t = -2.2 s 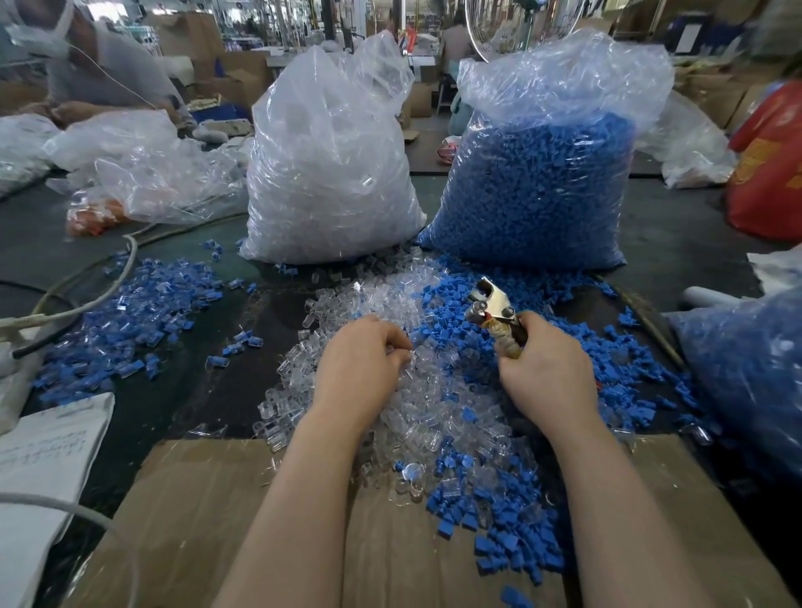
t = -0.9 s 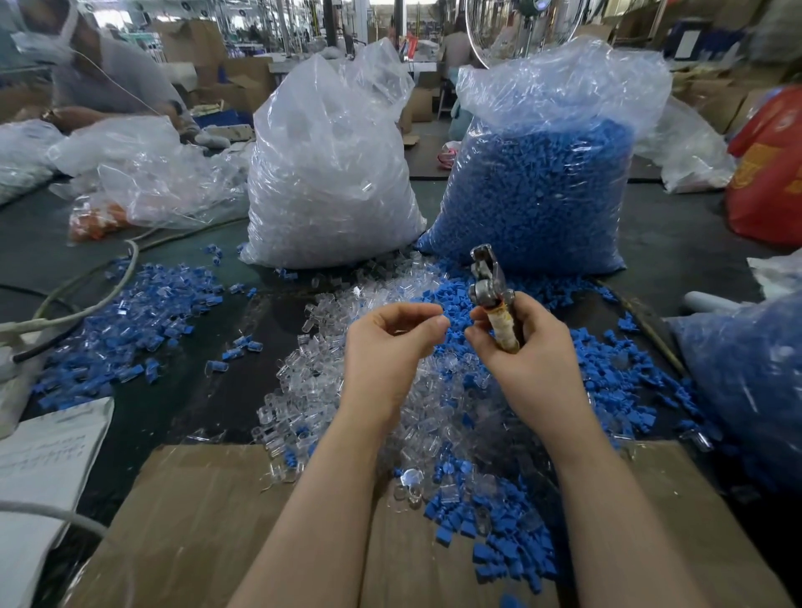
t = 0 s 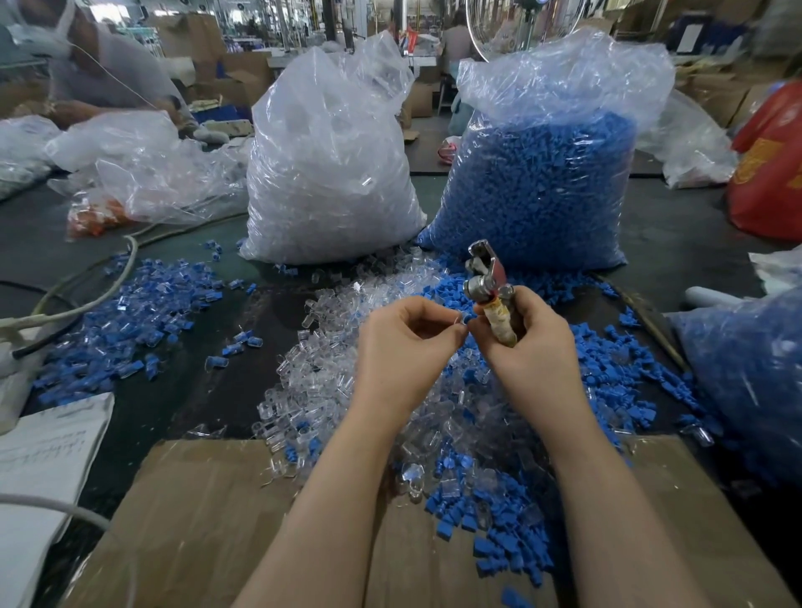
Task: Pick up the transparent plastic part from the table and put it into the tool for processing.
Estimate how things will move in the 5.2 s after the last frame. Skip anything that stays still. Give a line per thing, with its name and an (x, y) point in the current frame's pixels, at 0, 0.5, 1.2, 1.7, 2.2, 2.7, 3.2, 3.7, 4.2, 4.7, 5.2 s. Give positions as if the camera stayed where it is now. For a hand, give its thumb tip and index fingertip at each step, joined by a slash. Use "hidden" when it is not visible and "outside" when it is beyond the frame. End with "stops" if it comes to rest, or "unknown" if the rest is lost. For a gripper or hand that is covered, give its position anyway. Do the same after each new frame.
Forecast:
metal pliers with yellow taped handles: (495, 302) (505, 299) (478, 323) (477, 325) (487, 321) (479, 325) (454, 334) (510, 332) (496, 326) (478, 341) (487, 328)
small transparent plastic part: (460, 321) (446, 307) (445, 305) (447, 303) (250, 317) hidden hidden hidden hidden hidden hidden
left hand: (462, 332)/(463, 323) (443, 310)/(438, 306) (438, 302)/(435, 297) (440, 302)/(436, 297) (256, 322)/(257, 318) (340, 281)/(347, 290) (457, 318)/(445, 324) (419, 355)/(399, 341) (404, 344)/(403, 345) (413, 349)/(411, 346) (404, 339)/(410, 329)
right hand: (468, 322)/(477, 315) (478, 316)/(479, 316) (461, 344)/(464, 338) (478, 353)/(466, 347) (487, 348)/(489, 346) (480, 348)/(487, 346) (477, 369)/(472, 320) (532, 364)/(547, 365) (516, 356)/(527, 357) (501, 368)/(508, 359) (495, 353)/(514, 354)

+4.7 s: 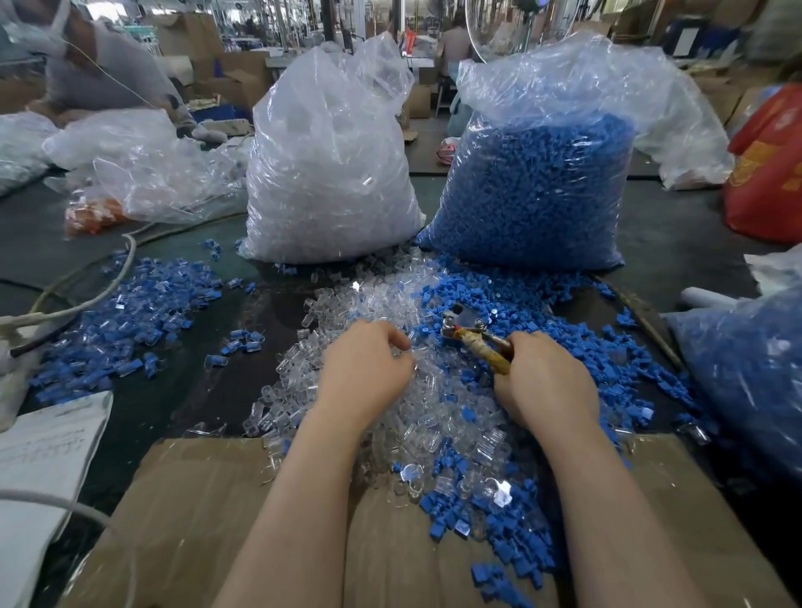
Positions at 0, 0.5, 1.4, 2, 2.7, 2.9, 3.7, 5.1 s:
metal pliers with yellow taped handles: (477, 341) (487, 327) (497, 284) (485, 277) (484, 277) (483, 277) (483, 278) (462, 317)
small transparent plastic part: hidden (404, 337) (422, 323) (441, 312) (457, 316) (461, 316) (439, 301) (418, 288)
left hand: (413, 349)/(411, 346) (404, 339)/(410, 329) (428, 330)/(420, 326) (443, 302)/(435, 318) (453, 323)/(460, 318) (454, 324)/(464, 318) (439, 304)/(435, 302) (410, 287)/(410, 286)
right hand: (500, 368)/(507, 358) (494, 353)/(513, 353) (484, 326)/(487, 320) (461, 323)/(467, 315) (468, 322)/(482, 319) (467, 321)/(477, 314) (462, 311)/(465, 324) (448, 357)/(468, 350)

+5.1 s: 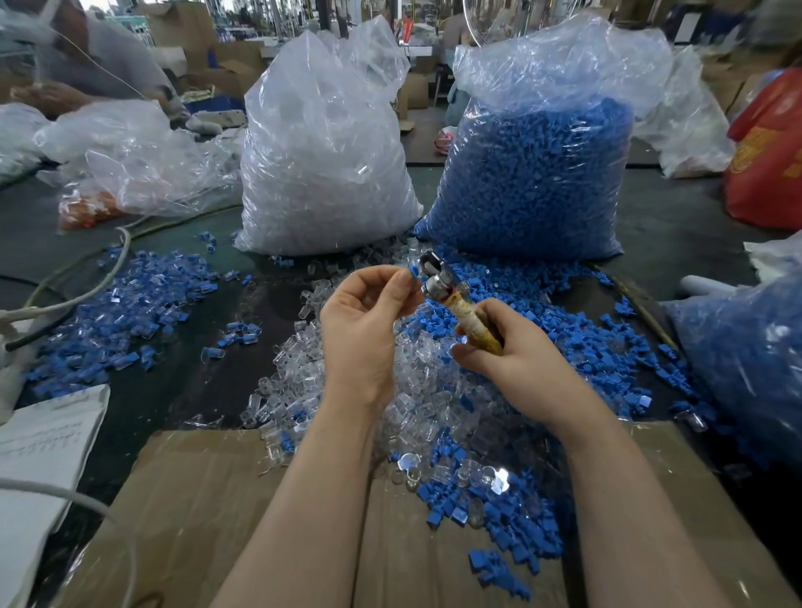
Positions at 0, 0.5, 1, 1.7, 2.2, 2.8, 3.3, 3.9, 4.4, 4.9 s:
metal pliers with yellow taped handles: (460, 306) (460, 308) (457, 312) (461, 311) (498, 318) (488, 331) (483, 334) (484, 335) (497, 291) (499, 278)
small transparent plastic part: (415, 277) (420, 273) (417, 281) (375, 268) (224, 326) hidden hidden hidden hidden hidden
small transparent plastic part: hidden hidden hidden hidden hidden hidden hidden (393, 315) (420, 314) (438, 306)
left hand: (407, 276)/(407, 275) (413, 277)/(413, 276) (411, 283)/(411, 280) (371, 277)/(371, 274) (229, 327)/(221, 322) (357, 330)/(354, 331) (371, 342)/(359, 331) (400, 328)/(399, 304) (424, 328)/(427, 305) (447, 310)/(426, 311)
right hand: (445, 346)/(466, 339) (453, 351)/(467, 340) (471, 359)/(467, 352) (468, 347)/(476, 340) (522, 345)/(530, 345) (517, 358)/(523, 352) (515, 360)/(516, 353) (514, 364)/(517, 356) (492, 319)/(502, 314) (482, 309)/(490, 313)

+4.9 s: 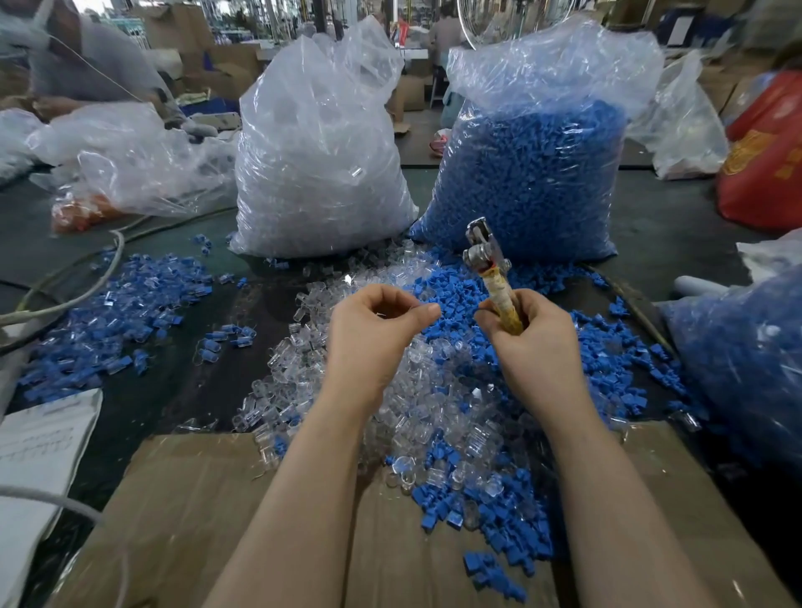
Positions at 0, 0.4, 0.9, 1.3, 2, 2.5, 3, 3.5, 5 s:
metal pliers with yellow taped handles: (494, 278) (491, 271) (493, 268) (483, 270) (475, 282) (463, 312) (483, 280) (477, 279) (460, 316)
small transparent plastic part: (432, 307) (447, 312) (458, 299) (454, 300) (437, 291) (423, 286) (451, 303) (454, 303) (421, 289)
left hand: (441, 311)/(420, 312) (445, 312)/(437, 308) (459, 308)/(452, 306) (454, 311)/(450, 301) (434, 298)/(431, 294) (417, 291)/(416, 284) (443, 305)/(444, 303) (446, 307)/(450, 303) (411, 292)/(411, 283)
right hand: (476, 309)/(485, 313) (463, 302)/(473, 308) (467, 297)/(472, 304) (465, 301)/(464, 305) (456, 318)/(465, 322) (454, 344)/(470, 339) (459, 309)/(472, 323) (459, 311)/(475, 325) (472, 354)/(471, 345)

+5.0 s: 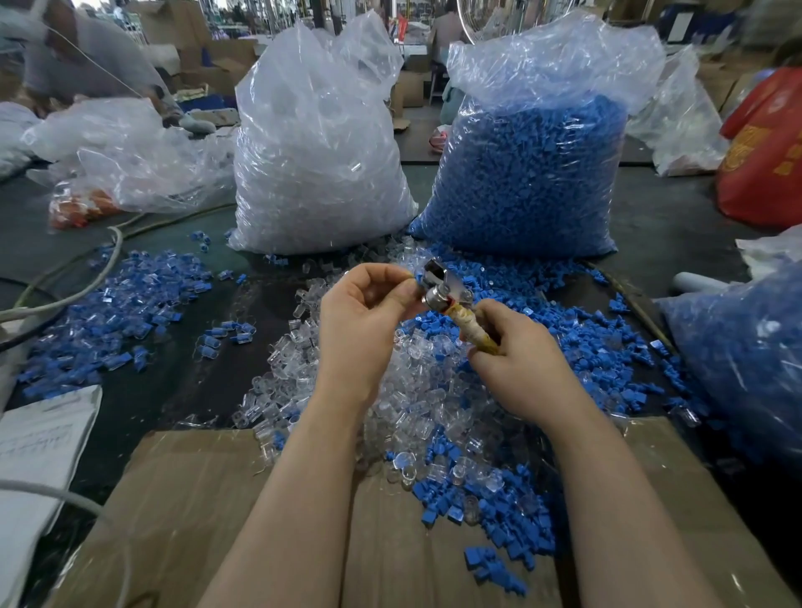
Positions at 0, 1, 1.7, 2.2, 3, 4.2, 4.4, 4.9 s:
metal pliers with yellow taped handles: (460, 312) (484, 334) (474, 333) (481, 329) (482, 294) (471, 288) (470, 286) (482, 278)
small transparent plastic part: hidden hidden hidden (386, 321) (414, 313) (426, 316) (439, 314) (453, 304)
left hand: (411, 288)/(411, 279) (328, 310)/(336, 309) (370, 344)/(372, 344) (391, 316)/(382, 322) (418, 318)/(412, 312) (425, 324)/(430, 307) (433, 328)/(437, 312) (448, 313)/(450, 308)
right hand: (472, 350)/(471, 341) (513, 359)/(517, 355) (501, 361)/(505, 361) (504, 356)/(511, 354) (477, 319)/(487, 319) (456, 314)/(471, 325) (453, 312)/(470, 326) (462, 305)/(480, 322)

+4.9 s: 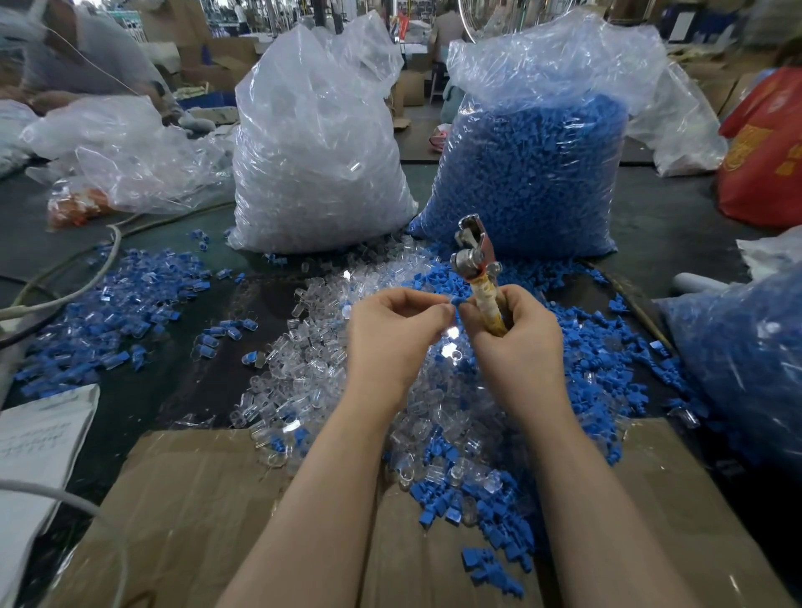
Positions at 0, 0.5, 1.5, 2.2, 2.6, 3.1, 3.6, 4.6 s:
metal pliers with yellow taped handles: (481, 278) (478, 277) (466, 311) (461, 312) (480, 307) (484, 322) (478, 340) (469, 342)
small transparent plastic part: (451, 305) (455, 301) (425, 283) (423, 283) (264, 302) hidden hidden hidden
left hand: (447, 313)/(449, 308) (452, 310)/(452, 301) (416, 287)/(419, 281) (416, 289)/(419, 281) (254, 303)/(251, 296) (276, 307)/(279, 297) (372, 349)/(378, 352) (376, 349)/(378, 347)
right hand: (461, 305)/(479, 323) (458, 306)/(462, 320) (456, 343)/(472, 341) (467, 346)/(467, 343) (484, 332)/(489, 329) (503, 345)/(514, 350) (497, 363)/(508, 351) (496, 371)/(504, 364)

